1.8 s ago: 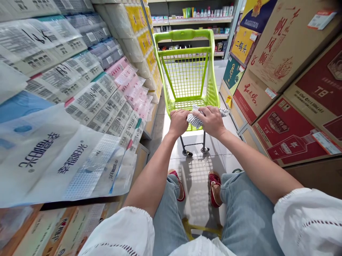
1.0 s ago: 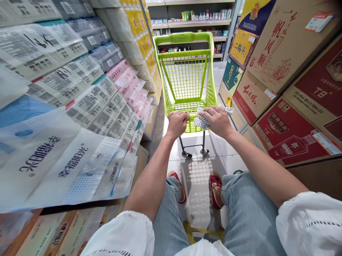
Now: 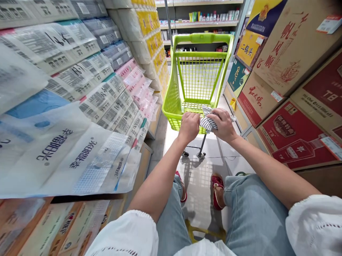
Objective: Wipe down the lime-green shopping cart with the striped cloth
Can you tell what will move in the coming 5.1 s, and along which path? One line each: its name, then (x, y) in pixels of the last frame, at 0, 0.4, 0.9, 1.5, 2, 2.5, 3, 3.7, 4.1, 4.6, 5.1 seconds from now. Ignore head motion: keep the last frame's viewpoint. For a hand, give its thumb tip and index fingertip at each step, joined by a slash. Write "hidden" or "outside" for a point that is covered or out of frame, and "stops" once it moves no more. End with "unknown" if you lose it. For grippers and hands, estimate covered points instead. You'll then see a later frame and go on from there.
lime-green shopping cart: (196, 87) (197, 86) (199, 86) (199, 84) (201, 86) (199, 86) (201, 86) (207, 86) (207, 87) (206, 87) (210, 89)
striped cloth: (210, 120) (206, 131) (207, 123) (206, 122) (211, 124) (211, 114) (215, 107) (214, 105) (196, 116) (204, 109) (198, 120)
left hand: (199, 119)/(201, 119) (199, 116)/(198, 122) (199, 115)/(198, 121) (198, 114)/(197, 121) (199, 114)/(197, 121) (206, 115)/(204, 121) (201, 117)/(198, 124) (193, 115)/(190, 122) (190, 115)/(186, 122) (186, 115)/(183, 121) (186, 116)/(186, 122)
right hand: (213, 126)/(208, 117) (206, 132)/(201, 131) (207, 126)/(201, 123) (207, 126)/(201, 123) (212, 126)/(207, 120) (216, 115)/(211, 104) (220, 108)/(216, 97) (216, 107)/(213, 94) (201, 119)/(195, 107) (209, 109)/(206, 97) (200, 126)/(195, 118)

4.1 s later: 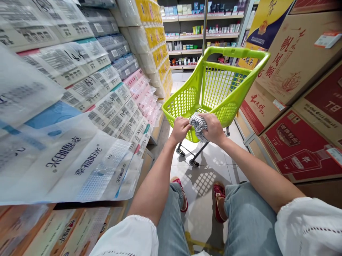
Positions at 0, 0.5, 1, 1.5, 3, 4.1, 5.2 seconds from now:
lime-green shopping cart: (209, 97) (208, 98) (213, 100) (216, 100) (217, 99) (218, 99) (220, 100)
striped cloth: (199, 125) (207, 118) (201, 129) (193, 132) (194, 128) (203, 137) (198, 128)
left hand: (193, 124)/(189, 130) (189, 123)/(186, 130) (189, 124)/(189, 130) (185, 122)/(184, 128) (185, 121)/(186, 126) (187, 120)/(187, 126) (185, 120)/(189, 121)
right hand: (204, 127)/(198, 116) (211, 118)/(208, 107) (203, 134)/(198, 126) (194, 137)/(188, 134) (195, 129)/(191, 125) (202, 138)/(197, 135) (198, 127)/(194, 122)

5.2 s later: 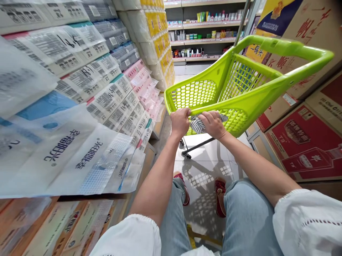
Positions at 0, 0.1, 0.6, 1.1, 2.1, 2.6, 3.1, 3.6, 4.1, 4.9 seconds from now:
striped cloth: (202, 123) (201, 118) (198, 131) (200, 120) (200, 123) (199, 128) (202, 128) (197, 108) (206, 107) (194, 112)
right hand: (202, 122)/(198, 116) (202, 118)/(199, 112) (196, 132)/(193, 129) (200, 120)/(198, 112) (201, 122)/(198, 117) (200, 127)/(197, 122) (202, 130)/(199, 124) (200, 111)/(197, 99) (210, 105)/(210, 98) (199, 108)/(200, 102)

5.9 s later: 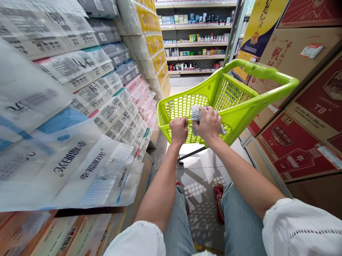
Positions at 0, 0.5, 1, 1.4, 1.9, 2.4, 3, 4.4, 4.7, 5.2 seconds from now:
striped cloth: (197, 118) (215, 112) (201, 119) (208, 116) (214, 114) (192, 122) (215, 115) (203, 132) (201, 124) (201, 136)
left hand: (187, 122)/(189, 123) (190, 120)/(192, 121) (189, 121)/(191, 122) (191, 120)/(193, 122) (190, 119)/(192, 121) (187, 123)/(190, 122) (192, 126)/(192, 120) (192, 128)/(193, 129) (191, 130)/(192, 132) (192, 129)/(194, 128)
right hand: (197, 119)/(202, 108) (216, 112)/(220, 102) (201, 119)/(203, 108) (207, 116)/(213, 105) (215, 115)/(218, 104) (195, 123)/(195, 112) (215, 116)/(218, 105) (201, 133)/(198, 130) (202, 125)/(199, 119) (200, 135)/(197, 133)

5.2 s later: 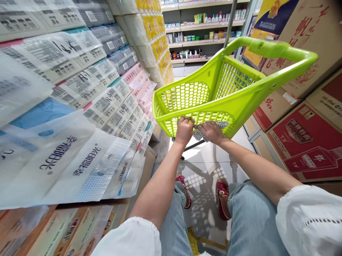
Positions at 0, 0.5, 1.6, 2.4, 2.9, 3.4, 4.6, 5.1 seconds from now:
striped cloth: (203, 131) (202, 122) (205, 134) (207, 133) (214, 111) (211, 129) (210, 112) (210, 133)
left hand: (193, 123)/(195, 122) (193, 124)/(194, 126) (194, 122)/(195, 124) (194, 122)/(194, 123) (202, 121)/(204, 119) (201, 120)/(203, 116) (200, 120)/(201, 122) (202, 118)/(201, 120)
right hand: (202, 130)/(198, 127) (202, 124)/(198, 120) (202, 133)/(199, 132) (206, 132)/(203, 130) (214, 113)/(213, 105) (210, 129)/(207, 127) (211, 112)/(209, 104) (207, 132)/(204, 131)

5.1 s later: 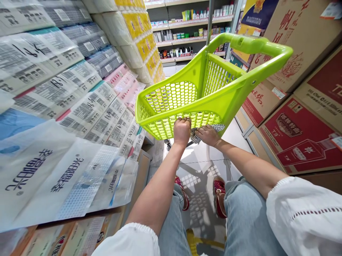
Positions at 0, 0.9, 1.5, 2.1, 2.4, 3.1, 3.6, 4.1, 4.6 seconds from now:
lime-green shopping cart: (200, 92) (199, 93) (198, 92) (197, 93) (197, 92) (196, 92) (194, 92) stops
striped cloth: (201, 134) (201, 132) (203, 110) (202, 122) (204, 111) (221, 96) (198, 103) (213, 97) (203, 101)
left hand: (191, 120)/(191, 122) (191, 120)/(190, 123) (189, 120)/(189, 123) (191, 122)/(189, 125) (194, 117)/(194, 116) (191, 107)/(193, 111) (186, 108)/(188, 114) (184, 109)/(186, 112) (183, 109)/(185, 112)
right hand: (198, 133)/(195, 132) (201, 131)/(197, 129) (202, 114)/(202, 105) (203, 122)/(201, 114) (204, 111)/(203, 100) (220, 101)/(220, 88) (192, 113)/(188, 103) (209, 106)/(207, 94) (201, 109)/(196, 99)

